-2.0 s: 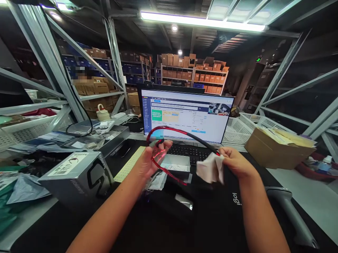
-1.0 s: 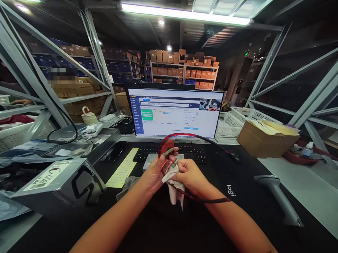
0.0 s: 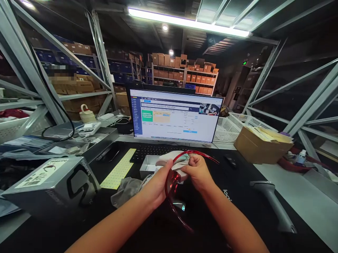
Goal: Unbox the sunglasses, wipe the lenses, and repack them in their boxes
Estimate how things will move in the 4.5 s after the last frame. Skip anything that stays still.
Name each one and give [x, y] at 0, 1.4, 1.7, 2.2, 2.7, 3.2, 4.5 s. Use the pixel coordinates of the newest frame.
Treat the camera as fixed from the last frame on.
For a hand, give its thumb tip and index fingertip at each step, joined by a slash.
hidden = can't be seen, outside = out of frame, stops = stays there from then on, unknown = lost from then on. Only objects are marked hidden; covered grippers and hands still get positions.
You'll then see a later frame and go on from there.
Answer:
red sports sunglasses: [175, 172] [167, 163] [166, 154] [176, 155] [182, 154] [182, 165] [181, 168]
white cleaning cloth: [175, 163] [212, 154] [200, 160] [182, 170] [176, 178] [190, 170] [216, 154]
left hand: [174, 158]/[183, 160] [164, 151]/[172, 157] [169, 163]/[159, 157] [172, 166]/[172, 159] [167, 170]/[175, 163] [173, 172]/[179, 167] [165, 167]/[172, 168]
right hand: [178, 167]/[194, 168] [214, 142]/[225, 151] unknown

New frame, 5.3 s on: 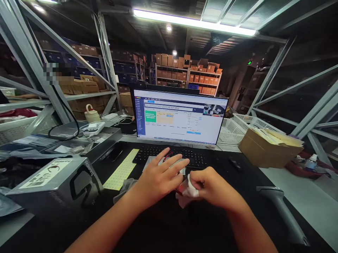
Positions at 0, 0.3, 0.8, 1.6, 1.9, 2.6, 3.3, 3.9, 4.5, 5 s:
red sports sunglasses: [180, 184] [180, 185] [180, 182] [163, 155] [173, 164] [181, 165] [164, 154] [175, 165] [223, 135] [236, 133]
white cleaning cloth: [189, 192] [194, 187] [194, 180] [191, 178] [188, 177] [178, 181] [215, 155] [214, 169] [214, 184] [214, 184]
left hand: [179, 176]/[181, 178] [176, 172]/[177, 175] [173, 167]/[181, 166] [173, 160]/[171, 152] [178, 172]/[175, 153] [177, 178]/[176, 155] [165, 160]/[166, 143] [171, 170]/[176, 154] [191, 169]/[191, 165] [195, 182]/[193, 178]
right hand: [195, 188]/[203, 189] [195, 191]/[209, 190] [195, 184]/[208, 181] [196, 176]/[198, 187] [183, 177]/[196, 182] [181, 182]/[194, 189] [211, 156]/[220, 157] [198, 162]/[192, 149] [243, 145]/[239, 147] [255, 143]/[249, 145]

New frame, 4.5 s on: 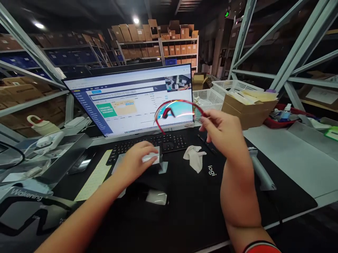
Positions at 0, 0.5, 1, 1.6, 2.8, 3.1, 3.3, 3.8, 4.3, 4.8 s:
red sports sunglasses: [175, 112] [192, 106] [187, 107] [156, 118] [129, 116] [127, 120] [122, 127] [112, 169] [116, 192] [97, 194]
small translucent protective sleeve: [163, 167] [165, 167] [167, 166] [124, 184] [111, 176] [109, 181] [102, 182] [89, 182] [86, 212] [80, 212]
left hand: [157, 158]/[158, 154] [176, 165]/[173, 162] [160, 159]/[158, 157] [116, 190]/[110, 197] [104, 171]/[116, 166] [100, 178]/[112, 172] [92, 181]/[107, 176] [67, 188]/[90, 181] [57, 228]/[71, 228] [52, 231]/[56, 226]
right hand: [200, 119]/[196, 122] [214, 112]/[210, 116] [209, 114]/[205, 117] [178, 126]/[180, 134] [150, 139]/[158, 146] [146, 146]/[153, 153] [142, 151]/[150, 157] [134, 178]/[143, 187] [150, 160]/[144, 160] [121, 185]/[135, 170]

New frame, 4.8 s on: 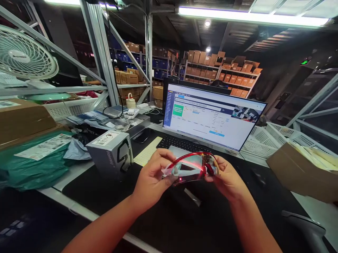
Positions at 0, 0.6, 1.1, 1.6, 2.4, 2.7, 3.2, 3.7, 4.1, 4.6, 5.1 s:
red sports sunglasses: [192, 167] [204, 165] [187, 175] [166, 188] hidden hidden hidden hidden hidden hidden hidden
gray drawstring pouch: [145, 173] [145, 173] [145, 173] [149, 175] [146, 180] [153, 183] [166, 181] [184, 181] [186, 182] [184, 178] [191, 176]
small translucent protective sleeve: [177, 172] [185, 168] hidden hidden hidden hidden hidden hidden hidden hidden hidden
left hand: [177, 174]/[175, 172] [172, 168]/[170, 175] [163, 173]/[162, 183] [155, 183]/[157, 190] [155, 201]/[157, 204] [140, 179]/[142, 172] [156, 199]/[151, 188] [175, 200]/[174, 197] [180, 202]/[180, 200] [146, 205]/[140, 217] [173, 174]/[169, 180]
right hand: [207, 171]/[207, 166] [220, 168]/[222, 166] [197, 182]/[201, 182] [177, 188]/[176, 192] [162, 175]/[151, 176] [158, 184]/[156, 187] [172, 179]/[169, 184] [193, 184]/[190, 189] [194, 187]/[192, 189] [222, 183]/[219, 179] [246, 170]/[241, 167]

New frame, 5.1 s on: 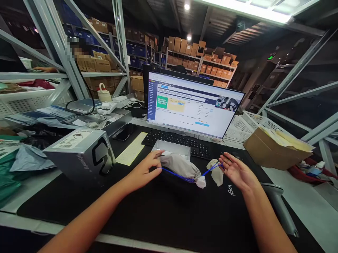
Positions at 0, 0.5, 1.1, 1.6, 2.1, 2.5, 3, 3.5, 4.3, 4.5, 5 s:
gray drawstring pouch: [181, 168] [194, 168] [162, 184] [166, 193] [173, 197] [171, 199] [174, 199] [173, 191] [167, 189] [165, 189] hidden
black zippered glasses case: [177, 188] [177, 188] [170, 211] [169, 205] [173, 204] [171, 206] [174, 204] [173, 200] [168, 197] [165, 197] [158, 197]
left hand: [162, 169]/[158, 175] [174, 182]/[177, 164] [159, 217]/[171, 214] [161, 211]/[165, 199] [152, 215]/[156, 199] [149, 215]/[155, 199] [146, 227]/[158, 213] [155, 212]/[158, 190] [152, 212]/[153, 191] [149, 213]/[148, 192] [137, 202]/[143, 190]
right hand: [229, 155]/[225, 153] [190, 167]/[190, 147] [169, 195]/[162, 181] [173, 205]/[158, 188] [197, 217]/[193, 199] [188, 234]/[188, 198] [191, 230]/[190, 200] [184, 218]/[187, 188] [183, 216]/[176, 193] [175, 224]/[172, 178] [172, 208]/[165, 176]

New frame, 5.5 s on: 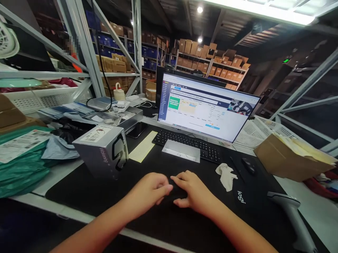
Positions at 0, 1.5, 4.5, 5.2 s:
black zippered glasses case: [172, 193] [200, 200] [192, 182] [192, 182]
gray sunglasses product box: [103, 150] [103, 150] [130, 160] [106, 156]
gray handheld barcode scanner: [290, 216] [290, 216] [241, 192] hidden
left hand: [172, 189]/[164, 199] [184, 222]/[206, 188] [133, 168]/[115, 144] [97, 154]/[99, 139]
right hand: [171, 207]/[169, 185] [226, 182]/[219, 185] [240, 206]/[237, 192] unknown

